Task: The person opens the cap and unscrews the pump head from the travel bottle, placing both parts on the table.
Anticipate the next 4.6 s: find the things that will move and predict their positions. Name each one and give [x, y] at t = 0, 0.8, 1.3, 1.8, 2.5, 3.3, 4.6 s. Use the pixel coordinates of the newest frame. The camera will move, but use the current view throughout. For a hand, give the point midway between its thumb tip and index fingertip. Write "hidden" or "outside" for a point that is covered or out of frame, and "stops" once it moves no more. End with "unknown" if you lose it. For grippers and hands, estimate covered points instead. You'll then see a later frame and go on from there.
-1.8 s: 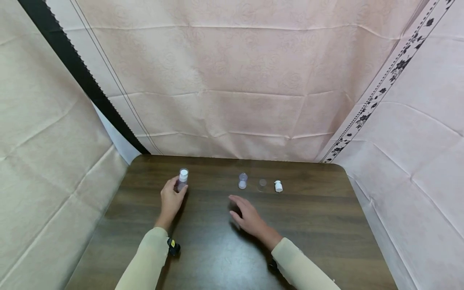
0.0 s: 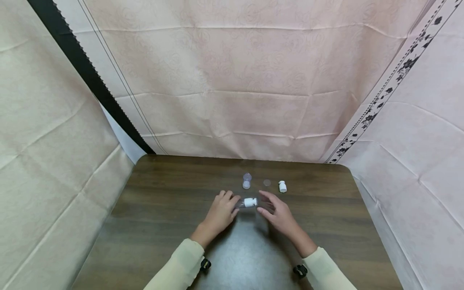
clear travel bottle body: [239, 205] [251, 207] [251, 207] [252, 209] [244, 209] [235, 204] [232, 206]
white pump head: [250, 202] [262, 206] [263, 206] [263, 208] [256, 208] [247, 203] [244, 202]
clear plastic cap: [254, 202] [267, 206] [268, 206] [268, 208] [270, 206] [268, 197] [265, 197]
left hand: [238, 204] [248, 206] [250, 205] [250, 208] [244, 208] [236, 205] [233, 205]
right hand: [257, 200] [260, 205] [262, 205] [262, 207] [264, 206] [268, 197] [261, 197]

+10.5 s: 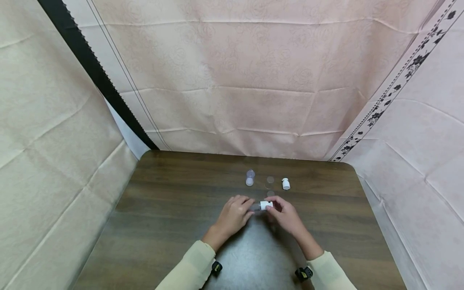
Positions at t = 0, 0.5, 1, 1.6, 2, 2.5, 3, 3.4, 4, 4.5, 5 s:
clear travel bottle body: [254, 207] [254, 207] [255, 208] [256, 209] [255, 207] [256, 208] [256, 206] [253, 205] [251, 204] [250, 203] [248, 198]
white pump head: [266, 205] [267, 205] [266, 207] [268, 207] [268, 205] [269, 204] [276, 198] [282, 198] [289, 199] stops
left hand: [253, 206] [253, 207] [254, 207] [255, 208] [255, 207] [255, 208] [253, 207] [251, 206] [249, 204] [248, 204] [248, 198]
right hand: [264, 204] [264, 203] [264, 205] [265, 203] [266, 204] [264, 205] [274, 198] [281, 198] [286, 199] stops

